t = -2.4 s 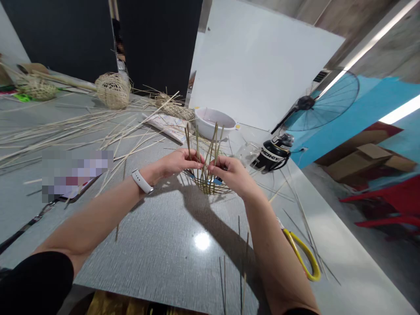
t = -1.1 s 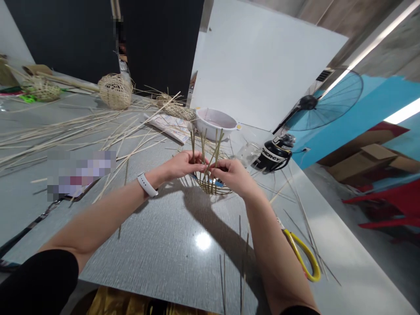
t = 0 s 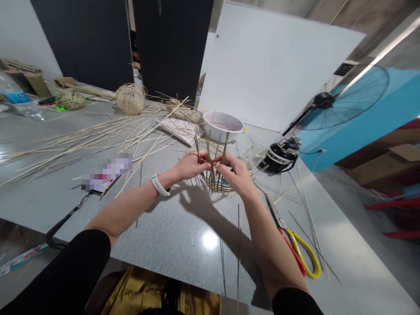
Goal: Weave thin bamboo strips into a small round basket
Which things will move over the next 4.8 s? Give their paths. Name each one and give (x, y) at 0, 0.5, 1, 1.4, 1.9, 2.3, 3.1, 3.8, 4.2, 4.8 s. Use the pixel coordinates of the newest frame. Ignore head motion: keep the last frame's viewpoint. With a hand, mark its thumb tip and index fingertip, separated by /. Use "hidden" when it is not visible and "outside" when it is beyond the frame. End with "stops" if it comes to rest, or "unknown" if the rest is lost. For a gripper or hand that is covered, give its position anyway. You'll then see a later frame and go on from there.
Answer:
partly woven bamboo basket: (215, 178) (217, 175) (224, 171) (225, 170) (226, 167) (223, 173) stops
left hand: (213, 166)/(210, 166) (214, 165)/(213, 163) (231, 162)/(224, 158) (224, 167)/(220, 164) (222, 158)/(221, 159) (224, 160)/(221, 161) (222, 159)/(218, 161) (222, 159)/(218, 163) (223, 158)/(221, 161) (225, 156)/(221, 159)
right hand: (214, 164)/(214, 164) (220, 161)/(223, 167) (229, 153)/(231, 159) (224, 156)/(227, 161) (229, 152)/(231, 158) (226, 153)/(227, 160) (228, 155)/(228, 163) (227, 158)/(228, 159) (227, 158)/(227, 158) (230, 157)/(229, 156)

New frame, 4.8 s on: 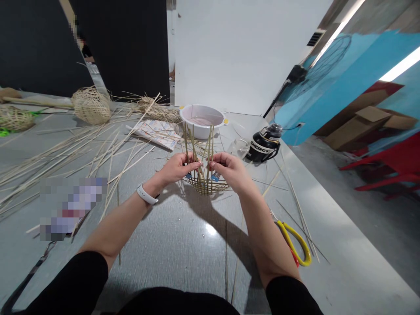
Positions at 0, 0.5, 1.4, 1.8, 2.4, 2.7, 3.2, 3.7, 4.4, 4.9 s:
partly woven bamboo basket: (205, 179) (207, 179) (203, 181) (203, 182) (204, 183) (203, 184) (203, 183) (202, 175) (194, 181) (191, 184)
left hand: (203, 165)/(201, 167) (203, 164)/(200, 169) (205, 168)/(201, 161) (204, 166)/(201, 164) (206, 166)/(199, 171) (206, 165)/(206, 163) (206, 165)/(200, 170) (198, 155)/(195, 157) (199, 161)/(198, 165) (200, 163)/(197, 168)
right hand: (209, 164)/(209, 162) (209, 163)/(210, 162) (207, 167)/(209, 166) (208, 163)/(208, 162) (204, 167)/(209, 168) (202, 169)/(207, 170) (201, 172)/(205, 173) (211, 158)/(208, 164) (199, 172)/(210, 139) (199, 179)/(208, 145)

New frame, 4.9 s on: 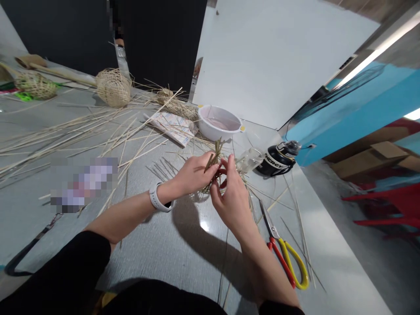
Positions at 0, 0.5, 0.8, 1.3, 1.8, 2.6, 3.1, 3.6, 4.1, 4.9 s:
partly woven bamboo basket: (206, 185) (206, 181) (208, 181) (217, 185) (219, 185) (217, 185) (215, 186) (215, 187) (215, 183) (216, 178)
left hand: (218, 165)/(215, 170) (218, 161)/(214, 167) (223, 168)/(217, 161) (222, 181)/(217, 184) (222, 180)/(215, 182) (218, 187)/(212, 186) (220, 188)/(217, 174) (219, 192)/(219, 176) (219, 186)/(215, 173) (219, 174)/(217, 168)
right hand: (214, 180)/(232, 149) (209, 178)/(211, 166) (215, 175)/(218, 178) (227, 173)/(232, 178) (226, 176)/(234, 178) (221, 177)/(225, 180) (222, 179)/(225, 182) (220, 182)/(224, 185) (219, 176)/(221, 179) (221, 174)/(222, 178)

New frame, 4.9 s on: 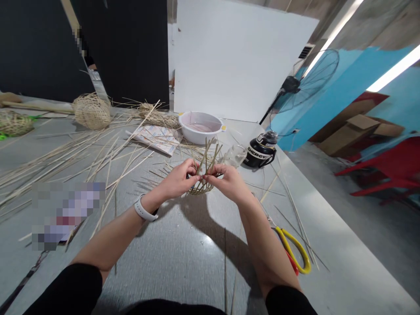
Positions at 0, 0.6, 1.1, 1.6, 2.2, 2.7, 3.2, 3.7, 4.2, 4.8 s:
left hand: (202, 177)/(200, 171) (206, 179)/(200, 169) (200, 175)/(198, 169) (200, 179)/(196, 180) (199, 179)/(197, 180) (202, 184)/(201, 183) (197, 174)/(195, 178) (197, 174)/(197, 178) (197, 172)/(198, 171) (201, 174)/(201, 172)
right hand: (204, 176)/(206, 180) (205, 173)/(208, 178) (205, 173)/(203, 174) (202, 176)/(201, 174) (201, 174)/(197, 173) (199, 178)/(193, 176) (200, 174)/(195, 178) (200, 172)/(202, 166) (202, 174)/(202, 177) (205, 171)/(203, 173)

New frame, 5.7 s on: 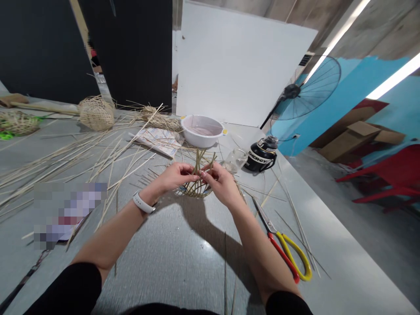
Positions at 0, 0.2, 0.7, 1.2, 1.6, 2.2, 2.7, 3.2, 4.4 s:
left hand: (202, 179)/(199, 180) (202, 177)/(199, 178) (198, 168)/(199, 168) (199, 173)/(199, 172) (195, 169)/(195, 168) (202, 177)/(200, 175) (198, 172)/(197, 168) (198, 171)/(198, 168) (202, 178)/(204, 167)
right hand: (201, 173)/(203, 172) (203, 171)/(204, 173) (207, 167)/(209, 169) (204, 167)/(206, 170) (204, 169)/(205, 171) (207, 167)/(208, 172) (209, 176)/(202, 174) (207, 170)/(204, 172) (205, 178)/(200, 185)

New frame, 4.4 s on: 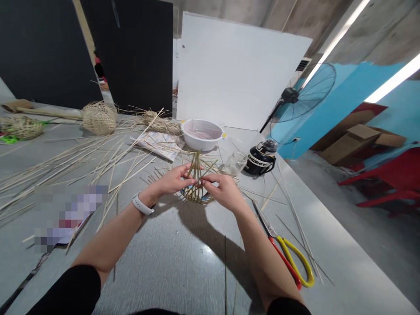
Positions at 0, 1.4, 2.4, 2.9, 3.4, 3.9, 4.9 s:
left hand: (201, 182)/(203, 171) (190, 163)/(191, 162) (199, 178)/(203, 175) (200, 178)/(203, 176) (195, 174)/(197, 171) stops
right hand: (204, 181)/(199, 189) (212, 168)/(208, 172) (202, 181)/(197, 174) (205, 188)/(196, 177) (205, 177)/(219, 154) (195, 181)/(198, 185) (192, 184)/(194, 188)

